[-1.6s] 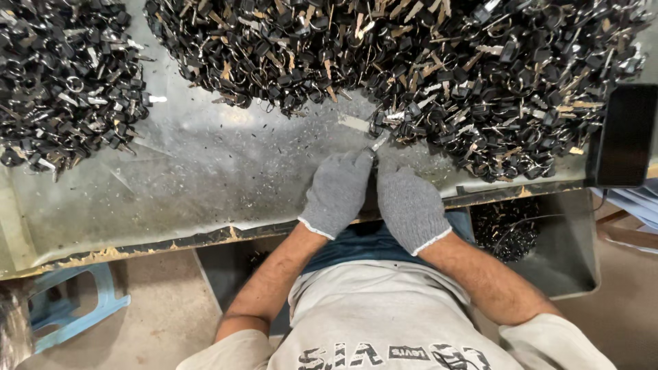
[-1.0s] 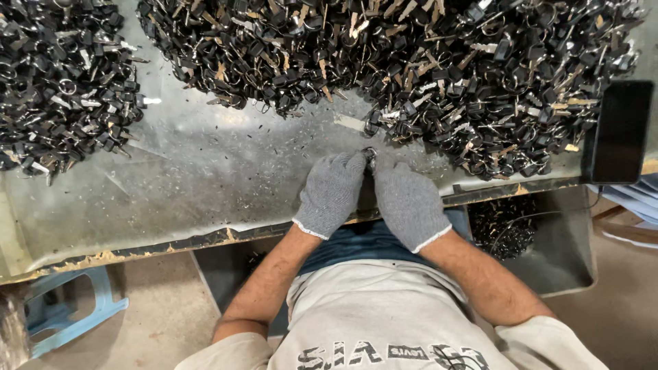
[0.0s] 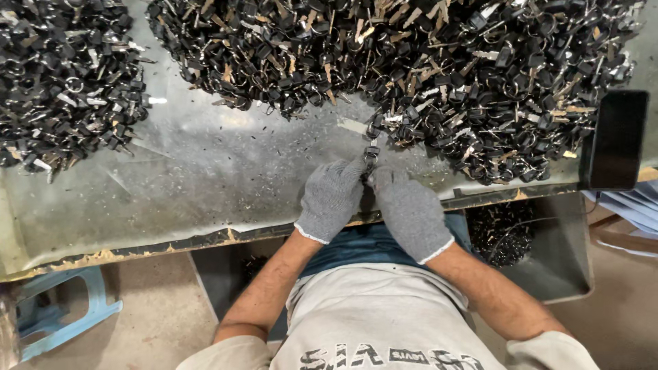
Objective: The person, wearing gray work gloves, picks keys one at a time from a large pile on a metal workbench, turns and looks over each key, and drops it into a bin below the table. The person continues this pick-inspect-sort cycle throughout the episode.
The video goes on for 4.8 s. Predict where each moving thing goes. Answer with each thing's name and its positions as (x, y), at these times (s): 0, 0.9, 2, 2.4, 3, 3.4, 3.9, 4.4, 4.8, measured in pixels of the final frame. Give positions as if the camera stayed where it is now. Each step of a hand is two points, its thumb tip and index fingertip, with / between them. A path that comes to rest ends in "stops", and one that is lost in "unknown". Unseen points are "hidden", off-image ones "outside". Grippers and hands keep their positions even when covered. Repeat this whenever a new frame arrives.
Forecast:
small metal scraping blade: (371, 180) (372, 181) (378, 193) (380, 197) (387, 181) (382, 184) (376, 189) (385, 184) (374, 180)
black-headed keys on a ring: (370, 159) (372, 163) (376, 172) (366, 172) (380, 172) (372, 171) (374, 173) (368, 175) (365, 175)
left hand: (357, 182)/(362, 163) (356, 185)/(357, 157) (364, 192)/(362, 189) (355, 188)/(350, 176) (364, 186)/(363, 173) (361, 188)/(360, 177) (363, 194)/(359, 190) (355, 192)/(349, 187) (354, 194)/(350, 184)
right hand: (389, 190)/(388, 178) (373, 194)/(385, 194) (387, 198)/(398, 185) (383, 211)/(392, 206) (390, 195)/(399, 191) (387, 196)/(394, 157) (372, 205)/(383, 200) (386, 195)/(392, 184) (376, 200)/(387, 200)

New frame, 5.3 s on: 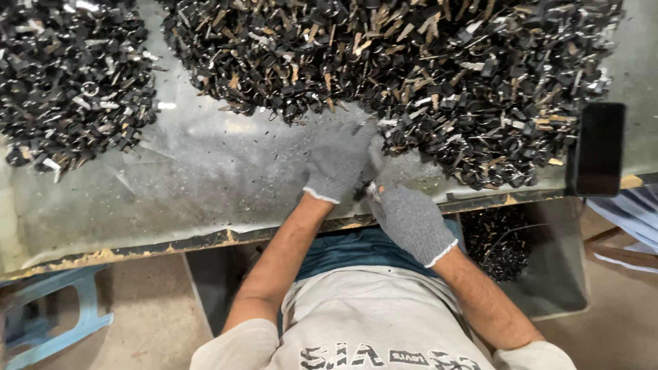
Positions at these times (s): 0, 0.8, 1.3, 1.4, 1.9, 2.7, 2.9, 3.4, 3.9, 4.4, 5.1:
small metal scraping blade: (371, 189) (372, 190) (382, 185) (379, 184) (383, 168) (376, 178) (371, 183) (361, 195) (373, 174) stops
black-headed keys on a ring: (367, 135) (360, 141) (367, 162) (367, 163) (371, 163) (364, 165) (372, 167) (366, 164) (367, 161) (373, 157) (363, 158)
left hand: (368, 139)/(375, 125) (350, 140)/(349, 124) (352, 170)/(348, 147) (354, 170)/(351, 151) (358, 175)/(357, 158) (355, 181)/(352, 173) (358, 184)/(354, 177) (366, 168)/(365, 150) (358, 175)/(357, 163) stops
right hand: (374, 203)/(386, 190) (374, 205)/(386, 201) (383, 195)/(390, 188) (381, 198)/(389, 195) (384, 177)/(394, 174) (383, 191)/(390, 174) (382, 190)/(389, 177) (365, 210)/(371, 198) (374, 183)/(385, 166) (379, 187)/(378, 171) (386, 190)/(393, 166)

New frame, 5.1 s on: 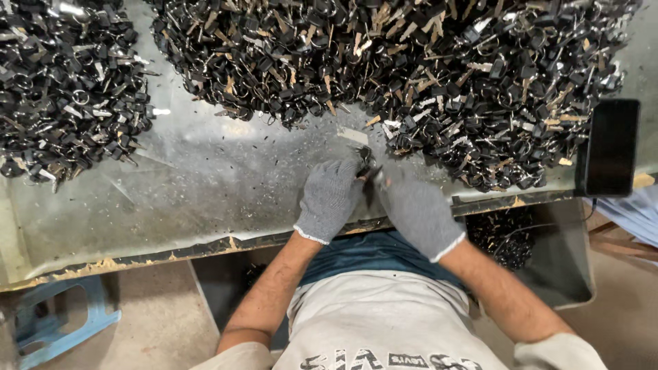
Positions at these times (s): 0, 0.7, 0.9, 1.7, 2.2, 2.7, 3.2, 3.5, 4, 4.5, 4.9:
small metal scraping blade: (378, 178) (375, 181) (380, 187) (376, 182) (377, 189) (393, 175) (375, 179) (374, 180) (378, 188) stops
black-headed keys on a ring: (366, 160) (370, 163) (370, 179) (374, 172) hidden hidden hidden hidden hidden hidden hidden
black-headed keys on a ring: hidden hidden hidden hidden hidden (383, 165) (378, 165) (375, 166) (375, 167) (367, 170) (370, 163)
left hand: (359, 181)/(359, 166) (358, 183)/(357, 172) (358, 183)/(352, 175) (361, 190)/(363, 175) (380, 150)/(383, 134) (376, 179)/(370, 166) (359, 180)/(360, 165) (360, 183)/(359, 170) (363, 178)/(360, 169) (356, 185)/(358, 163) (356, 186)/(363, 166)
right hand: (390, 194)/(397, 168) (380, 191)/(388, 175) (388, 202)/(396, 181) (386, 186)/(396, 176) (380, 206)/(390, 202) (397, 191)/(413, 177) (388, 186)/(393, 164) (389, 195)/(399, 177) (384, 200)/(393, 185) (392, 194)/(388, 160) (372, 196)/(384, 186)

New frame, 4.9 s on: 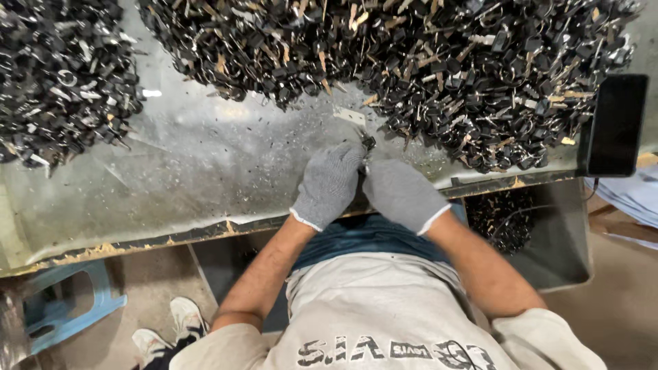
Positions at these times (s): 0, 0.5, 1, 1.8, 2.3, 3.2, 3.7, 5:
small metal scraping blade: (375, 172) (375, 173) (376, 165) (380, 158) hidden hidden (388, 167) (382, 179)
black-headed keys on a ring: (367, 144) (367, 163) (365, 155) (376, 149) (375, 138) (374, 162) hidden hidden
left hand: (352, 168)/(359, 148) (354, 167)/(352, 151) (353, 171)/(351, 149) (358, 168)/(361, 153) (358, 169)/(367, 150) (363, 179)/(357, 176) (308, 197)/(324, 175) (366, 153)/(376, 128)
right hand: (369, 178)/(381, 168) (381, 184)/(394, 167) (371, 179)/(380, 178) (382, 171)/(396, 163) (382, 171)/(390, 159) (386, 168)/(397, 159) (386, 179)/(397, 159) (384, 192)/(394, 178)

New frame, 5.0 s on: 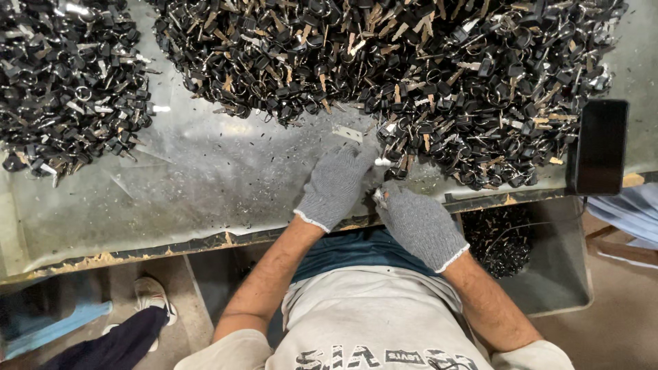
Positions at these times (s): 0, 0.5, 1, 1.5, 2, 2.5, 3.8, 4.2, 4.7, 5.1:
small metal scraping blade: (378, 196) (375, 183) (370, 180) (380, 178) (379, 197) (393, 186) (376, 179) (371, 176) (376, 172) (371, 174)
black-headed keys on a ring: (381, 162) (369, 176) (366, 167) (368, 172) (363, 175) (371, 167) (370, 164) (370, 164) (366, 161) (364, 157)
left hand: (363, 171)/(372, 148) (364, 181)/(366, 166) (356, 184)/(359, 164) (358, 182)/(354, 170) (354, 188)/(358, 173) (362, 181)/(361, 164) (359, 181)/(354, 165) (358, 181)/(359, 167) (357, 182)/(356, 162) (355, 179)/(358, 158)
right hand: (380, 209)/(390, 196) (389, 206)/(396, 199) (377, 187)/(391, 177) (374, 193)/(384, 183) (378, 206)/(387, 195) (388, 193)/(403, 186) (374, 192)/(383, 182) (384, 186)/(391, 178) (381, 188)/(386, 183) (370, 187)/(378, 184)

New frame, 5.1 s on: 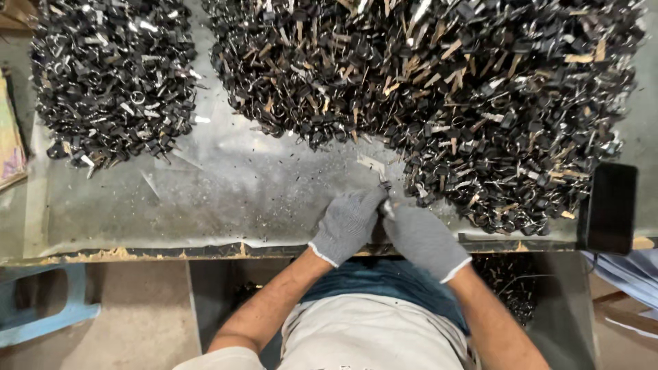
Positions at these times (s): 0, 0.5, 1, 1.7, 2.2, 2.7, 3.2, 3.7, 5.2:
small metal scraping blade: (388, 208) (393, 206) (398, 205) (392, 227) (378, 240) (400, 221) (398, 218) (407, 234) (409, 216)
black-headed keys on a ring: (385, 190) (392, 204) (389, 202) hidden hidden hidden hidden hidden hidden
black-headed keys on a ring: hidden hidden hidden hidden (407, 210) (395, 210) (394, 204) hidden hidden
left hand: (373, 210)/(380, 190) (378, 216)/(376, 216) (379, 220)/(375, 215) (383, 207)/(394, 196) (396, 212)/(407, 195) (382, 214)/(381, 204) (376, 216)/(380, 207) (353, 223)/(360, 216) (381, 206)/(379, 187)
right hand: (386, 220)/(394, 218) (403, 227)/(410, 202) (396, 219)/(405, 217) (394, 240)/(404, 230) (382, 256)/(389, 236) (395, 234)/(409, 226) (401, 227)/(410, 213) (403, 244)/(413, 233) (403, 222)/(416, 216)

